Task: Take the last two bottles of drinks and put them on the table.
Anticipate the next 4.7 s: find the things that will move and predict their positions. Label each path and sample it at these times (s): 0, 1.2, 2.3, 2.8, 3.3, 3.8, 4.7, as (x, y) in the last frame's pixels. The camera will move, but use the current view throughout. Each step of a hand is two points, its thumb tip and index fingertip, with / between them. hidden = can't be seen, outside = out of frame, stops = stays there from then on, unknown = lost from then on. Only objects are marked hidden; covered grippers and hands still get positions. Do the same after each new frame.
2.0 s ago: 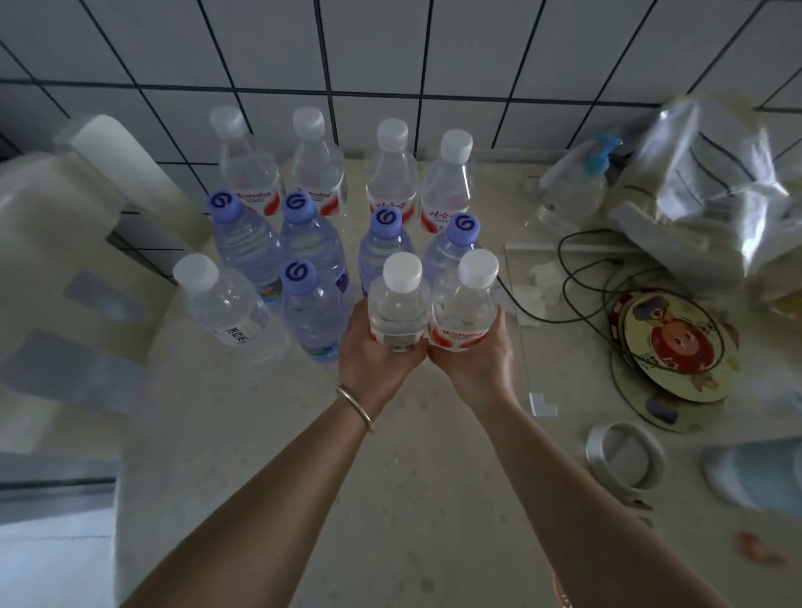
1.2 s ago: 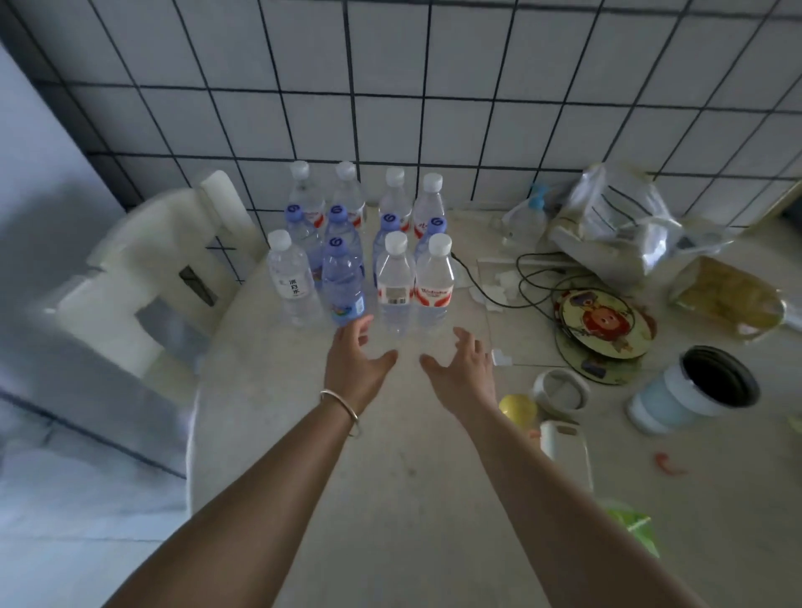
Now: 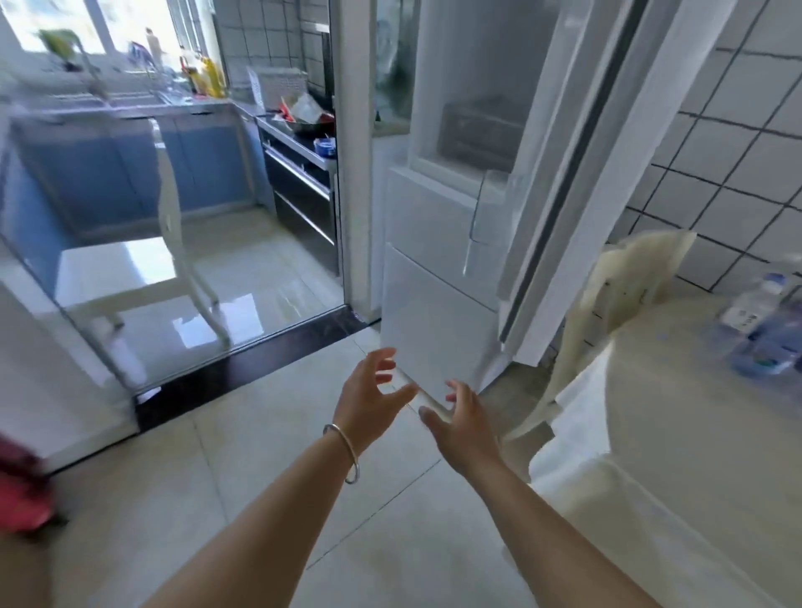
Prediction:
clear water bottle with plain blue cap: hidden (578, 70) (578, 70) (579, 71) (544, 51) (459, 91) (357, 323)
yellow-labelled drink bottle: hidden (594, 73) (594, 73) (597, 77) (563, 55) (474, 99) (353, 351)
left hand: (418, 378)/(396, 347) (390, 147)/(388, 139) (555, 91)/(554, 84) (584, 83)/(579, 77) (554, 50)/(552, 51) (464, 92)/(469, 93) (363, 342)/(378, 335)
right hand: (417, 400)/(446, 377) (404, 153)/(419, 156) (569, 87)/(595, 90) (579, 80)/(594, 88) (548, 60)/(563, 62) (462, 101)/(474, 110) (351, 343)/(378, 369)

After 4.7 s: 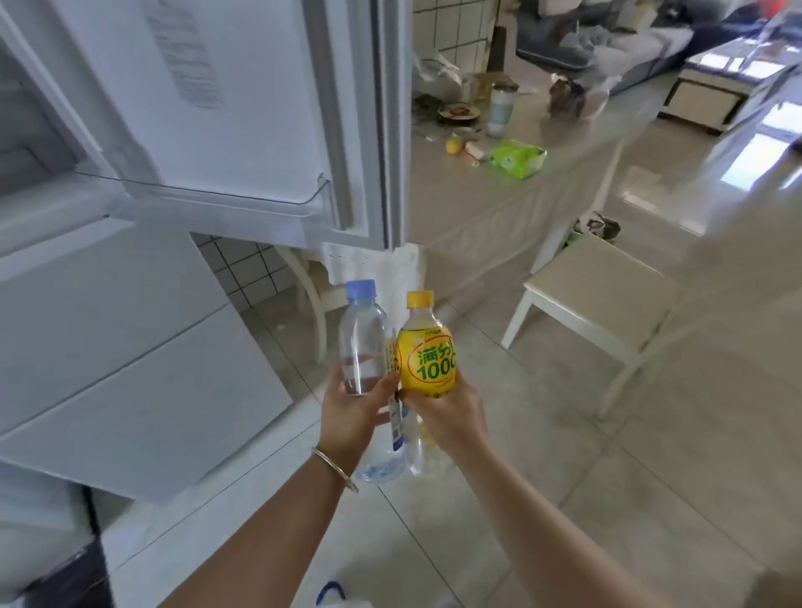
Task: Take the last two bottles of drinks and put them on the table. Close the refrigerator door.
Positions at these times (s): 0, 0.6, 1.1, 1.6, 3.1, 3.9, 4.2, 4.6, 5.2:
clear water bottle with plain blue cap: (372, 380) (500, 283) (496, 209) (454, 168) (337, 151) (340, 145) stops
yellow-labelled drink bottle: (426, 376) (548, 281) (531, 200) (481, 145) (365, 129) stops
left hand: (395, 376)/(379, 362) (521, 280)/(504, 274) (510, 204)/(494, 205) (464, 162)/(447, 167) (352, 146)/(334, 159) (377, 147)/(358, 139) (411, 130)/(405, 116) (442, 134)/(449, 105) (437, 182)/(438, 159)
right hand: (401, 389)/(415, 369) (524, 289)/(528, 289) (515, 211)/(515, 214) (475, 161)/(468, 167) (358, 149)/(362, 137) (393, 130)/(388, 120) (410, 119)/(399, 110) (432, 99)/(421, 84) (437, 129)/(430, 115)

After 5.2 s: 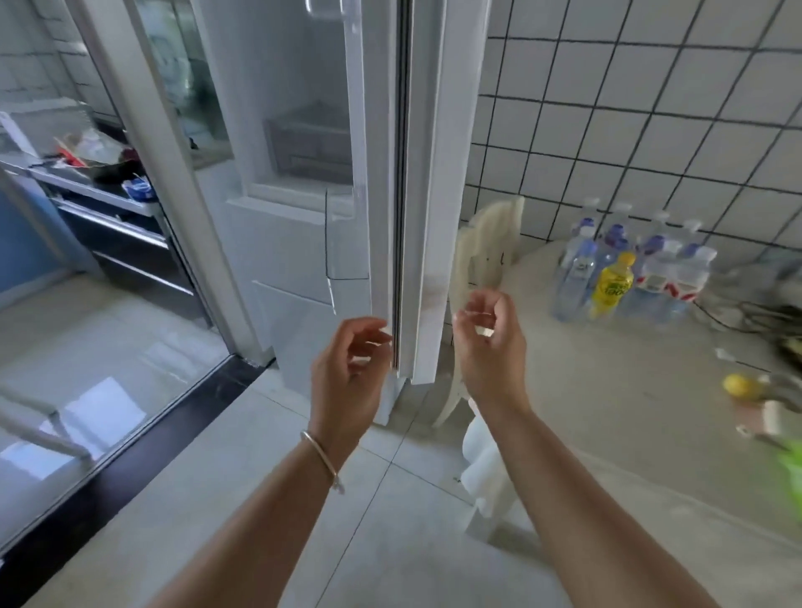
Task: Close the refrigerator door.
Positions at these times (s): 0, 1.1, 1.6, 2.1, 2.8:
white upper refrigerator door: (407, 176) (251, 127) (222, 93) (256, 76) (289, 70)
left hand: (385, 345)/(389, 326) (209, 241)/(202, 221) (126, 181)/(115, 177) (134, 139)/(137, 143) (186, 113)/(192, 121)
right hand: (458, 310)/(466, 295) (207, 282)/(246, 241) (138, 235)/(153, 199) (189, 172)/(195, 139) (236, 157)/(227, 122)

